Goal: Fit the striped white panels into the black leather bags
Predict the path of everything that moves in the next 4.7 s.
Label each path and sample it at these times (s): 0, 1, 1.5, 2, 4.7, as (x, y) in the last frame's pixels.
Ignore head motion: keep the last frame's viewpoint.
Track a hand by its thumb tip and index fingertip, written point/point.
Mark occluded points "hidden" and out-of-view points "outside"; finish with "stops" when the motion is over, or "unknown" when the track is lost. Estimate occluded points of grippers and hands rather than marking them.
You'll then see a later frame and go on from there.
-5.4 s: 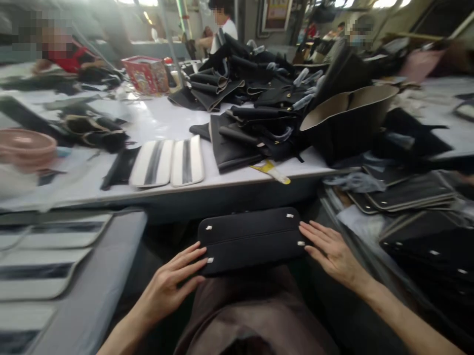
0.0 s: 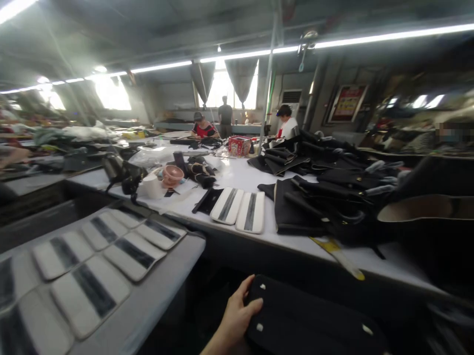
black leather bag with studded base: (311, 320) hidden hidden (327, 334) outside

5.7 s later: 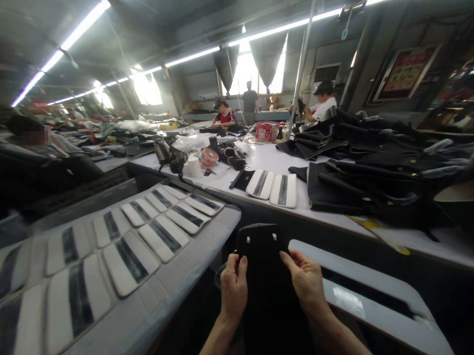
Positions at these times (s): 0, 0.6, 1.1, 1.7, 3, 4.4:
black leather bag with studded base: (267, 291) (280, 288) (276, 289) (273, 296) (290, 300) (278, 297)
left hand: (244, 258)/(245, 268) (263, 245)/(258, 226) (267, 246)/(270, 232) (272, 243)/(279, 233) (290, 267)/(293, 246) (273, 260)/(264, 241)
right hand: (279, 251)/(277, 253) (302, 266)/(297, 262) (285, 248)/(279, 239) (286, 264)/(278, 266) outside (281, 250)/(279, 252)

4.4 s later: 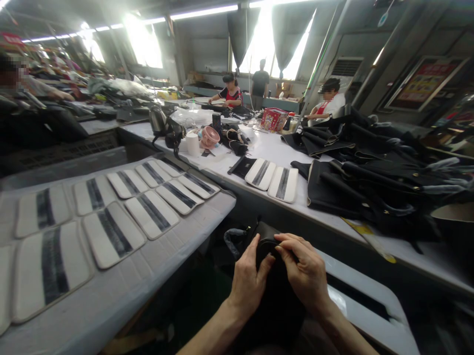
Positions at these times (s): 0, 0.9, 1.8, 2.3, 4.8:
black leather bag with studded base: (273, 294) (279, 288) (284, 280) (280, 278) (265, 288)
left hand: (271, 255)/(262, 234) (263, 240)/(264, 237) (266, 234)/(265, 241) (266, 233)/(266, 238) unknown
right hand: (282, 247)/(279, 249) (313, 255)/(310, 256) (310, 249)/(308, 254) (307, 248)/(306, 251) (296, 252)/(295, 237)

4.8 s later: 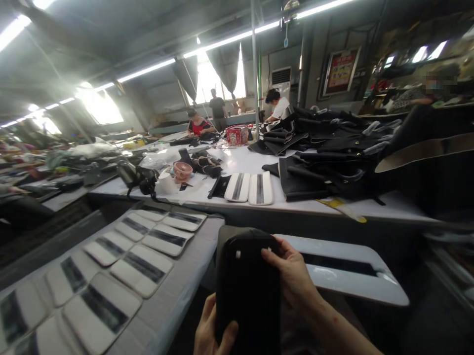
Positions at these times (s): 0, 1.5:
black leather bag with studded base: (249, 294) (233, 291)
right hand: (264, 249)/(267, 236) (249, 256)/(249, 252)

